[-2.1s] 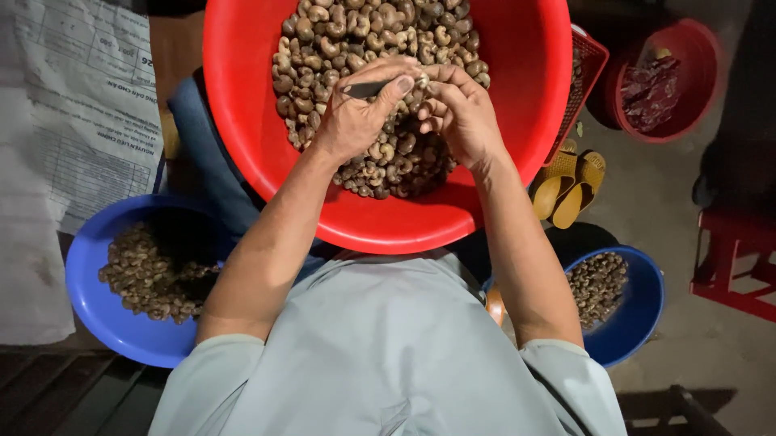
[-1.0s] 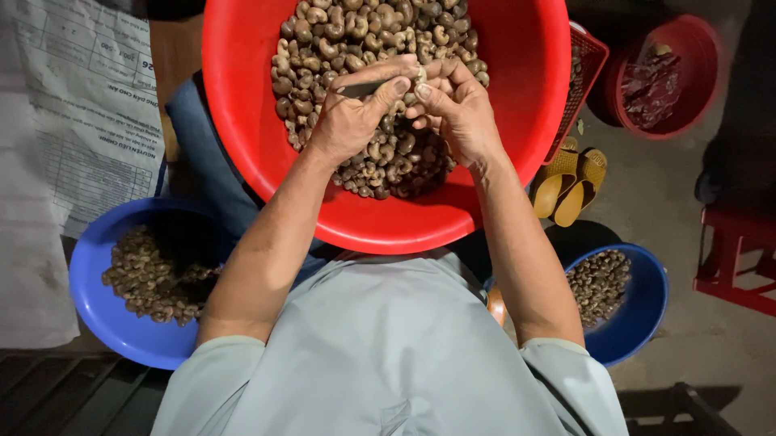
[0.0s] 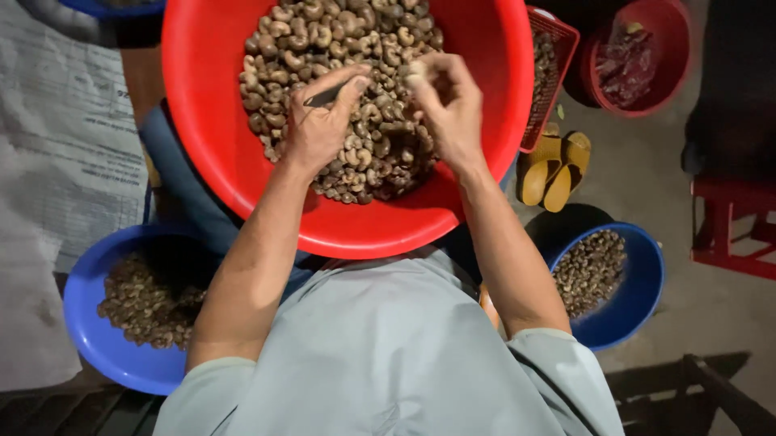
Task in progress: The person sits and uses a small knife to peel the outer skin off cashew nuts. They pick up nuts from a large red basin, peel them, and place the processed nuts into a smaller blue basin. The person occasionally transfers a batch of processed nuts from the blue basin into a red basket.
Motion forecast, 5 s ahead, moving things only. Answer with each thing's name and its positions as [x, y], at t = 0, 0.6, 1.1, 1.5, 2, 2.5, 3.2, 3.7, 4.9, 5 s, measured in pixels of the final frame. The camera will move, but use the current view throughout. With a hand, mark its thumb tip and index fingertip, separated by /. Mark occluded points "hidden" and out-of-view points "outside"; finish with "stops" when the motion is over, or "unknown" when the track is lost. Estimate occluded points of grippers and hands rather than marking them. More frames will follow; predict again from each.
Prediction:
small dark knife: [325, 96] [337, 102] [343, 96] [342, 93] [348, 94] [344, 94] [329, 95] [326, 95] stops
cashew nuts: hidden hidden hidden hidden hidden hidden [377, 81] [382, 79] [383, 81] [396, 71]
right hand: [416, 79]/[421, 70] [602, 247]/[597, 241] [590, 169]/[602, 159] [396, 90]/[402, 88] [387, 106]/[394, 94] [372, 105]/[379, 80] [373, 86]/[374, 72] [374, 86]/[385, 78] [372, 91]/[400, 87] [381, 79]/[397, 72]

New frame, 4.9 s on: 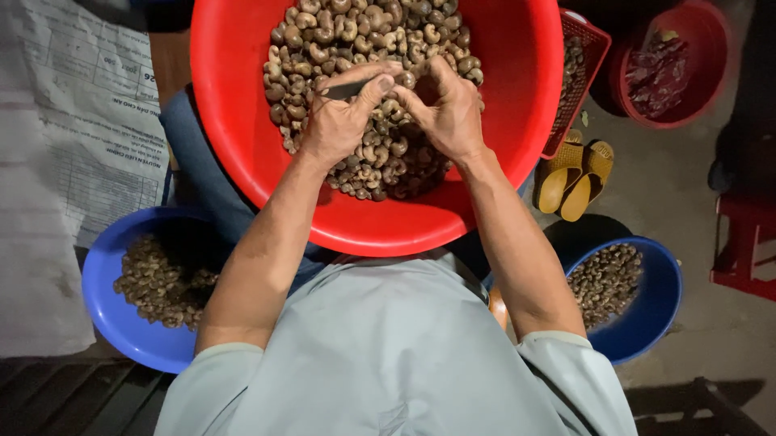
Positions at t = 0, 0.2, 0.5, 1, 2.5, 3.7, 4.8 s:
cashew nuts: [406, 80] [420, 71] hidden hidden hidden hidden hidden
left hand: [386, 82]/[399, 70] [381, 77]/[388, 63] [385, 81]/[387, 64] [381, 82]/[384, 69] [381, 81]/[393, 67] [382, 82]/[393, 70] [369, 73]/[377, 63]
right hand: [395, 90]/[423, 87] [405, 79]/[421, 72] [597, 148]/[602, 156] [644, 270]/[636, 273] [398, 82]/[388, 57] [400, 86]/[387, 64] [593, 96]/[610, 100]

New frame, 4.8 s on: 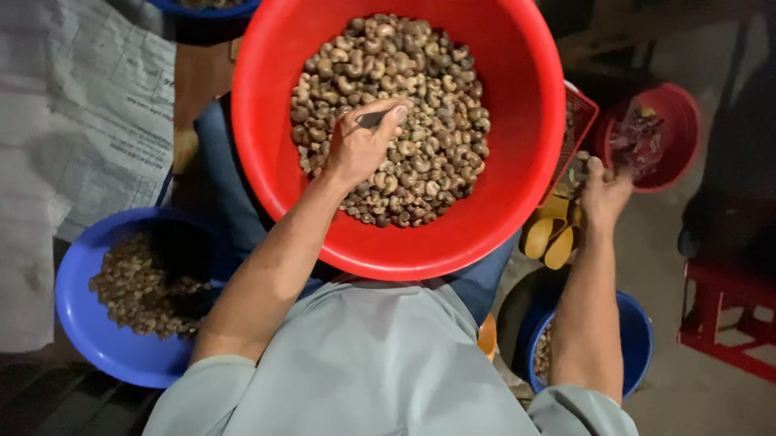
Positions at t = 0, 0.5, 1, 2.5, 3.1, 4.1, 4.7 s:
small dark knife: [371, 119] [366, 110] [367, 106] [357, 107] [359, 108] stops
left hand: [401, 109]/[408, 102] [392, 102]/[398, 88] [391, 98]/[396, 87] [394, 99]/[406, 88] [396, 100]/[410, 87] [394, 102]/[402, 93] [393, 102]/[399, 91]
right hand: [589, 155]/[603, 159] [409, 137]/[404, 111] [391, 136]/[400, 131] [417, 103]/[417, 98] [415, 104]/[417, 98] [620, 133]/[624, 138] [459, 109]/[461, 93]

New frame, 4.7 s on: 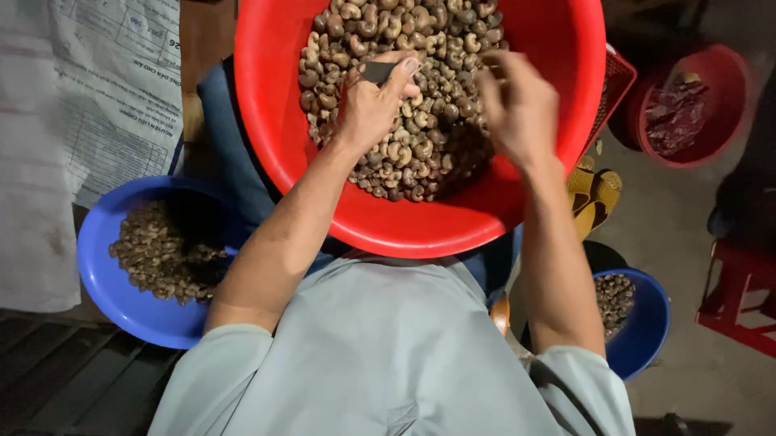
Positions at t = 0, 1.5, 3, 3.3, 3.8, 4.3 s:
left hand: [410, 66]/[417, 54] [423, 73]/[436, 61] [407, 59]/[416, 46] [405, 60]/[416, 46] [419, 68]/[432, 59] [416, 68]/[430, 59]
right hand: [483, 75]/[486, 56] [438, 73]/[449, 67] [423, 94]/[426, 75] [408, 99]/[411, 78] [421, 72]/[432, 53] [422, 75]/[436, 54]

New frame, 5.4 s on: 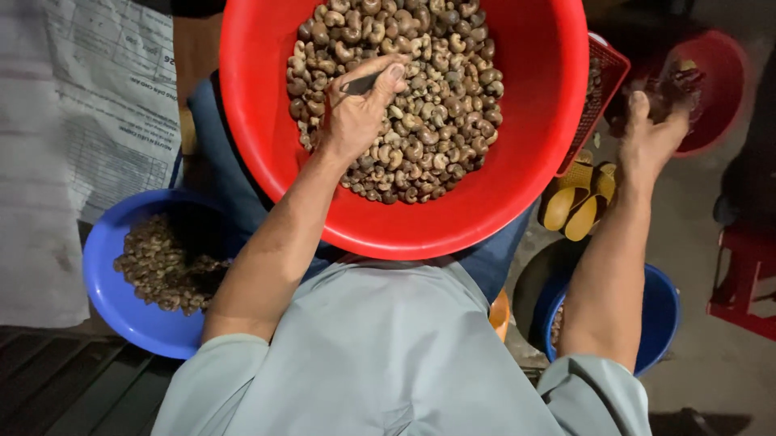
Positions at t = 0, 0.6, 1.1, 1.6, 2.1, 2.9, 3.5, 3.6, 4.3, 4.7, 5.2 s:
small dark knife: [361, 85] [365, 86] [367, 88] [362, 86] [363, 87] [371, 90] [360, 80] [363, 83] [369, 90] [382, 93] [384, 94]
cashew nuts: hidden hidden [424, 83] [416, 81] [414, 80] [422, 84] [413, 80] [417, 84] [475, 66] [673, 94] hidden
left hand: [395, 73]/[401, 57] [394, 75]/[402, 56] [403, 67]/[413, 57] [399, 68]/[413, 56] [400, 70]/[410, 58] [409, 77]/[417, 71] [403, 67]/[413, 61] [404, 70]/[416, 63] [400, 77]/[405, 70] [404, 86]/[409, 74] [406, 88]/[411, 70]
right hand: [641, 90]/[657, 88] [452, 111]/[460, 93] [426, 93]/[424, 87] [414, 87]/[416, 56] [405, 93]/[412, 57] [412, 91]/[411, 58] [413, 90]/[414, 47] [413, 92]/[413, 48] [464, 79]/[479, 38] [653, 87]/[678, 71] [539, 78]/[544, 58]

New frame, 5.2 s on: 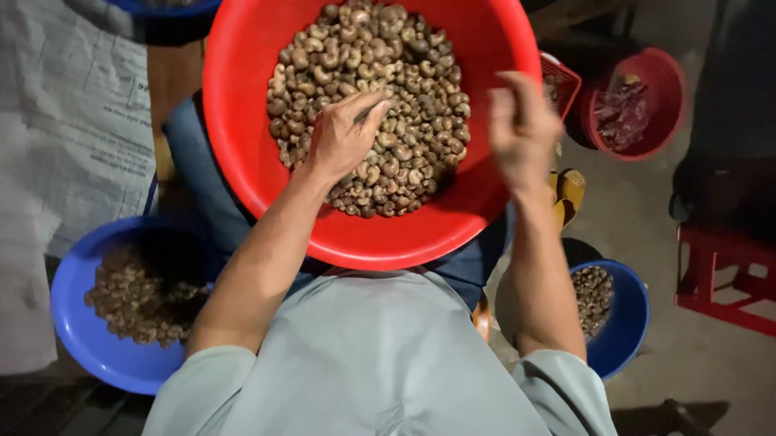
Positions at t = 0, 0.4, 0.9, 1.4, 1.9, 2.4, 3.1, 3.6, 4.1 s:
small dark knife: [364, 114] [366, 121] [357, 121] [355, 121] [349, 117] [342, 111] stops
right hand: [503, 96]/[506, 78] [436, 123]/[432, 105] [391, 109]/[396, 101] [397, 105]/[395, 99] [398, 105]/[394, 96] [398, 106]/[397, 98] [399, 106]/[400, 101] [401, 105]/[400, 96] [397, 110]/[395, 93]

